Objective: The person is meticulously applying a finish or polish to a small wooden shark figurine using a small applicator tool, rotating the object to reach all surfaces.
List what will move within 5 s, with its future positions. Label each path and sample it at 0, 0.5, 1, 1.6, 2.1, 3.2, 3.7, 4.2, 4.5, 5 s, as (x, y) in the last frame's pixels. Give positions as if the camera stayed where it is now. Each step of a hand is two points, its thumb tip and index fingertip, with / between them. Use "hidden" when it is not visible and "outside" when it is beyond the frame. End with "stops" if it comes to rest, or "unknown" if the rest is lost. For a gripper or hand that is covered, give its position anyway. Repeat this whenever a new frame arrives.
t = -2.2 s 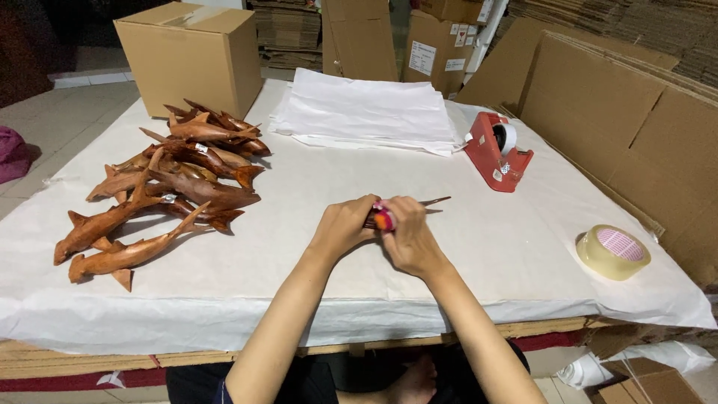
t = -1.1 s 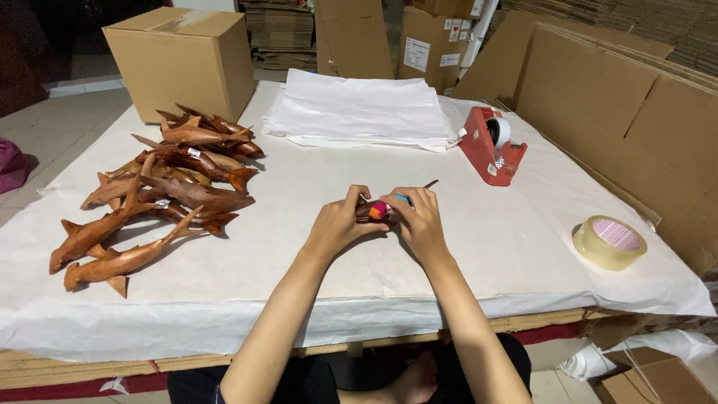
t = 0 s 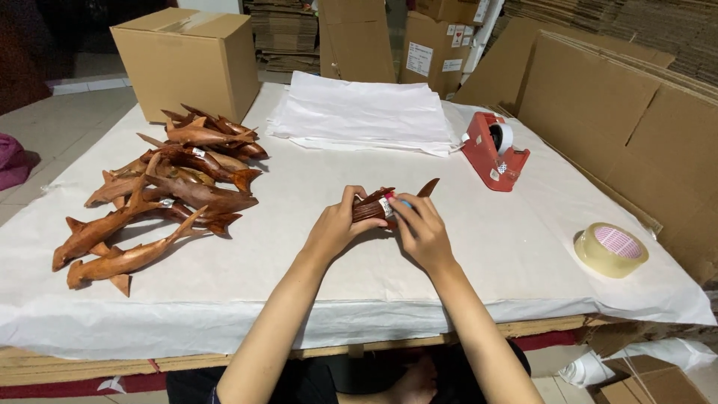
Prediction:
pink and blue applicator tool: (398, 201) (386, 214) (375, 213) (416, 195) (399, 200) (374, 223) (374, 215) (387, 211) (409, 198) (379, 207)
left hand: (385, 225)/(363, 200) (372, 206)/(360, 191) (364, 199)/(363, 190) (372, 222)/(361, 194) (377, 221)/(376, 190) (369, 223)/(379, 197) (370, 223)/(372, 190) (375, 225)/(375, 201) (374, 219)/(360, 197) (368, 219)/(355, 201)
right hand: (395, 213)/(387, 201) (387, 226)/(375, 218) (380, 220)/(363, 213) (420, 203)/(417, 189) (400, 210)/(390, 202) (385, 237)/(366, 224) (383, 225)/(371, 214) (396, 219)/(377, 210) (416, 209)/(402, 198) (388, 216)/(371, 209)

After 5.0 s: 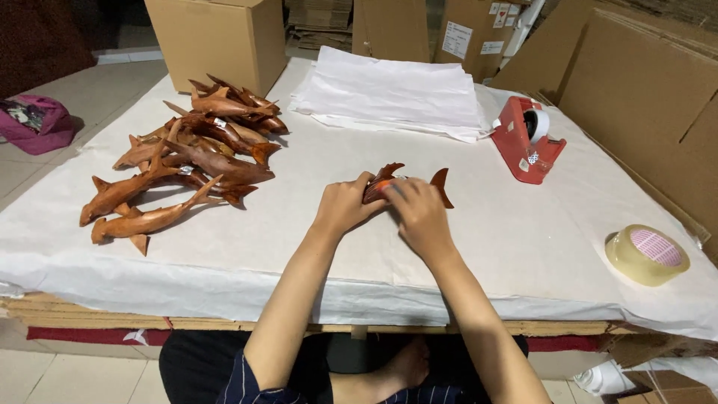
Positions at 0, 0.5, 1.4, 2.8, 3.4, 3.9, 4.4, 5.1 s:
pink and blue applicator tool: (393, 189) (383, 198) (403, 189) (425, 194) (405, 193) (417, 192) (444, 187) (448, 179)
left hand: (382, 201)/(371, 181) (378, 202)/(372, 187) (385, 207)/(371, 191) (386, 199)/(367, 198) (387, 199)/(365, 206) (382, 197)/(367, 182) (378, 191)/(365, 168) (371, 178)/(358, 169)
right hand: (402, 198)/(385, 190) (394, 205)/(378, 202) (412, 197)/(390, 195) (422, 195)/(424, 189) (411, 198)/(403, 190) (420, 200)/(409, 188) (445, 193)/(445, 181) (445, 186)/(447, 176)

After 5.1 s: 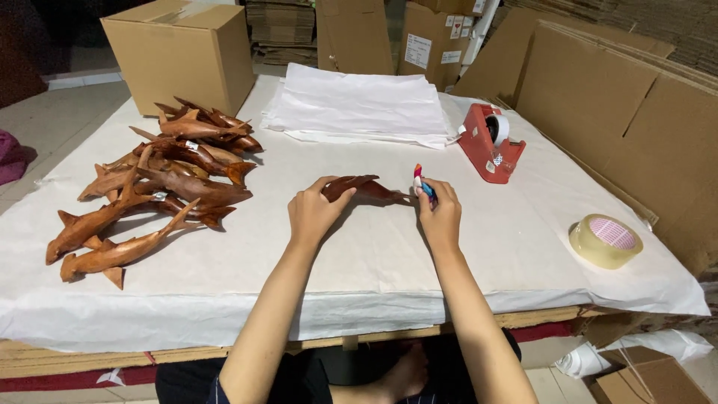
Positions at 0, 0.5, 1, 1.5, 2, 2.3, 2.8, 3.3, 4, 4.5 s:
dark wooden shark figurine: (361, 191) (363, 191) (372, 192) (368, 193) (378, 197) (367, 195) (361, 194) (366, 197) (374, 191) (370, 190)
pink and blue applicator tool: (423, 185) (381, 200) (394, 193) (386, 192) (362, 213) (389, 194) (404, 186) (378, 195) (373, 204) (401, 190)
left hand: (351, 190)/(337, 182) (362, 194)/(345, 190) (369, 205)/(355, 191) (371, 210)/(355, 194) (363, 215)/(359, 196) (368, 207)/(357, 192) (363, 199)/(354, 182) (372, 213)/(363, 176) (368, 211)/(362, 185) (365, 201)/(360, 184)
right hand: (421, 192)/(422, 182) (385, 208)/(374, 198) (396, 199)/(391, 186) (384, 206)/(380, 193) (368, 218)/(348, 215) (392, 204)/(378, 195) (411, 194)/(403, 184) (392, 200)/(378, 196) (381, 212)/(365, 205) (408, 198)/(390, 189)

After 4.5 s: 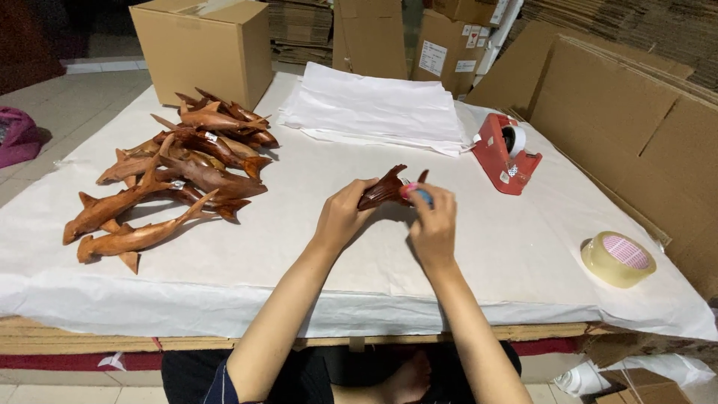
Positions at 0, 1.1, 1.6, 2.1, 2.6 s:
pink and blue applicator tool: (417, 193) (415, 191) (414, 202) (388, 214) (387, 208)
left hand: (380, 203)/(377, 185) (395, 221)/(391, 186) (392, 215)/(388, 188) (378, 216)/(395, 188) (371, 217)/(389, 192)
right hand: (424, 202)/(407, 191) (423, 202)/(411, 190) (418, 203)/(409, 193) (393, 223)/(375, 214) (405, 218)/(382, 204)

